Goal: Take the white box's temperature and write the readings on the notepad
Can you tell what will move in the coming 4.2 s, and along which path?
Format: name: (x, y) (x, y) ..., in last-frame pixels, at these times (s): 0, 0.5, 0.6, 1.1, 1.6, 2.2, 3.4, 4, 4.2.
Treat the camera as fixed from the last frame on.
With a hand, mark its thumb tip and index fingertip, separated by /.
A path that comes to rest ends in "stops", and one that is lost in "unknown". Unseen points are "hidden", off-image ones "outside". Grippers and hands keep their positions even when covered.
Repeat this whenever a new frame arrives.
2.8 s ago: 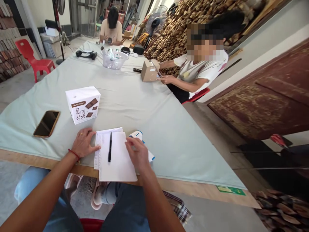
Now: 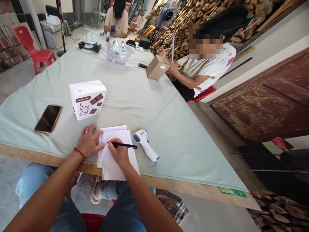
white Super Meal box: (88, 100) (88, 100) (88, 100) (88, 100) (88, 100) (88, 100) hidden (87, 116) (86, 117)
white and blue infrared thermometer: (146, 144) (146, 144) (146, 144) (146, 144) (146, 144) (146, 144) (141, 139) (109, 130) (100, 124)
right hand: (110, 143)/(109, 144) (111, 143)/(110, 144) (110, 143)/(110, 144) (111, 143)/(110, 144) (112, 143)/(111, 144) (112, 143)/(111, 144) (140, 145)/(142, 141) (101, 129)/(100, 139) (95, 124)/(95, 133)

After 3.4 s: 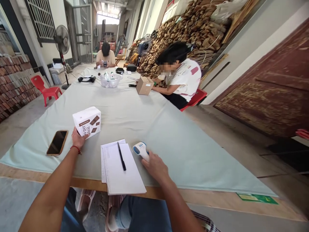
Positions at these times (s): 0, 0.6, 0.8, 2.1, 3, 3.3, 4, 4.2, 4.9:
white Super Meal box: hidden (90, 137) (89, 138) (90, 137) (91, 120) (91, 124) stops
white and blue infrared thermometer: (143, 152) (106, 146) (99, 142) (100, 143) (152, 162) (146, 153) (145, 157) stops
black pen: (122, 157) (122, 157) (122, 157) (122, 157) (122, 157) (122, 157) (122, 151) (124, 157) (130, 161)
right hand: (144, 158)/(145, 154) (101, 146)/(102, 155) (97, 143)/(98, 150) (96, 143)/(98, 151) (148, 166)/(144, 161) (143, 160)/(144, 153) (123, 154)/(118, 149) (126, 155)/(118, 149) (117, 159)/(116, 160)

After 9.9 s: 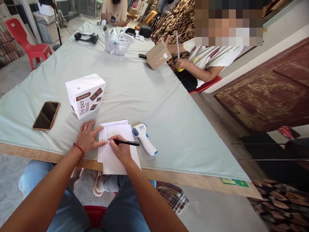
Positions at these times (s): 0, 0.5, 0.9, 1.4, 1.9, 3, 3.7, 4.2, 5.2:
left hand: (105, 143)/(102, 128) (105, 143)/(102, 128) (105, 142)/(102, 128) (105, 142)/(102, 128) (105, 143)/(102, 128) (102, 139)/(100, 126) (100, 137)/(99, 124) (100, 137)/(98, 124) (98, 134)/(97, 125)
right hand: (111, 140)/(110, 141) (112, 140)/(110, 141) (113, 140)/(111, 141) (112, 139)/(110, 141) (113, 140)/(111, 141) (123, 136)/(116, 128) (123, 135)/(115, 128) (123, 134)/(115, 128) (135, 136)/(130, 125)

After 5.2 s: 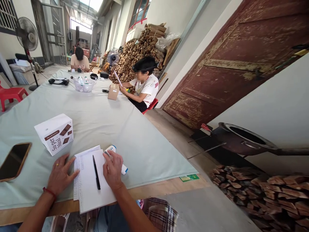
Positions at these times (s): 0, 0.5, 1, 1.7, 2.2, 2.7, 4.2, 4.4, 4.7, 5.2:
white Super Meal box: (56, 134) (56, 134) (55, 136) (55, 159) (55, 160) (55, 159) (50, 140) (54, 134) (56, 137) (56, 137)
white and blue infrared thermometer: (115, 157) (112, 156) (109, 160) (73, 183) (72, 184) (71, 182) (115, 164) (115, 159) (116, 159) (118, 165)
left hand: (76, 169)/(75, 159) (73, 167)/(70, 161) (62, 145)/(49, 140) (54, 167)/(52, 161) (55, 169)/(54, 160) (54, 168)/(54, 160) (53, 149)/(41, 147) (56, 149)/(40, 146) (79, 170)/(77, 162) (88, 177)/(83, 159)
right hand: (109, 162)/(103, 154) (111, 159)/(113, 151) (108, 165)/(111, 156) (68, 186)/(70, 195) (68, 184)/(70, 196) (67, 183)/(69, 193) (114, 168)/(115, 160) (116, 165)/(117, 157) (113, 162)/(114, 156) (100, 167)/(94, 161)

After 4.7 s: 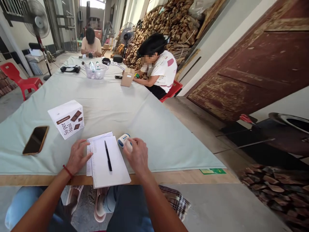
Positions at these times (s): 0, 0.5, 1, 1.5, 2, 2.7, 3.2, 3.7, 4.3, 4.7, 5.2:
white and blue infrared thermometer: (127, 143) (128, 149) stops
black pen: (108, 156) (109, 153) (109, 144) (112, 152) stops
left hand: (90, 151)/(88, 144) (98, 159)/(94, 143) (98, 157)/(94, 142) (94, 154)/(93, 143) stops
right hand: (123, 147)/(124, 141) (110, 150)/(104, 145) (104, 142)/(101, 145) (101, 151)/(101, 151) (100, 152)/(101, 154) stops

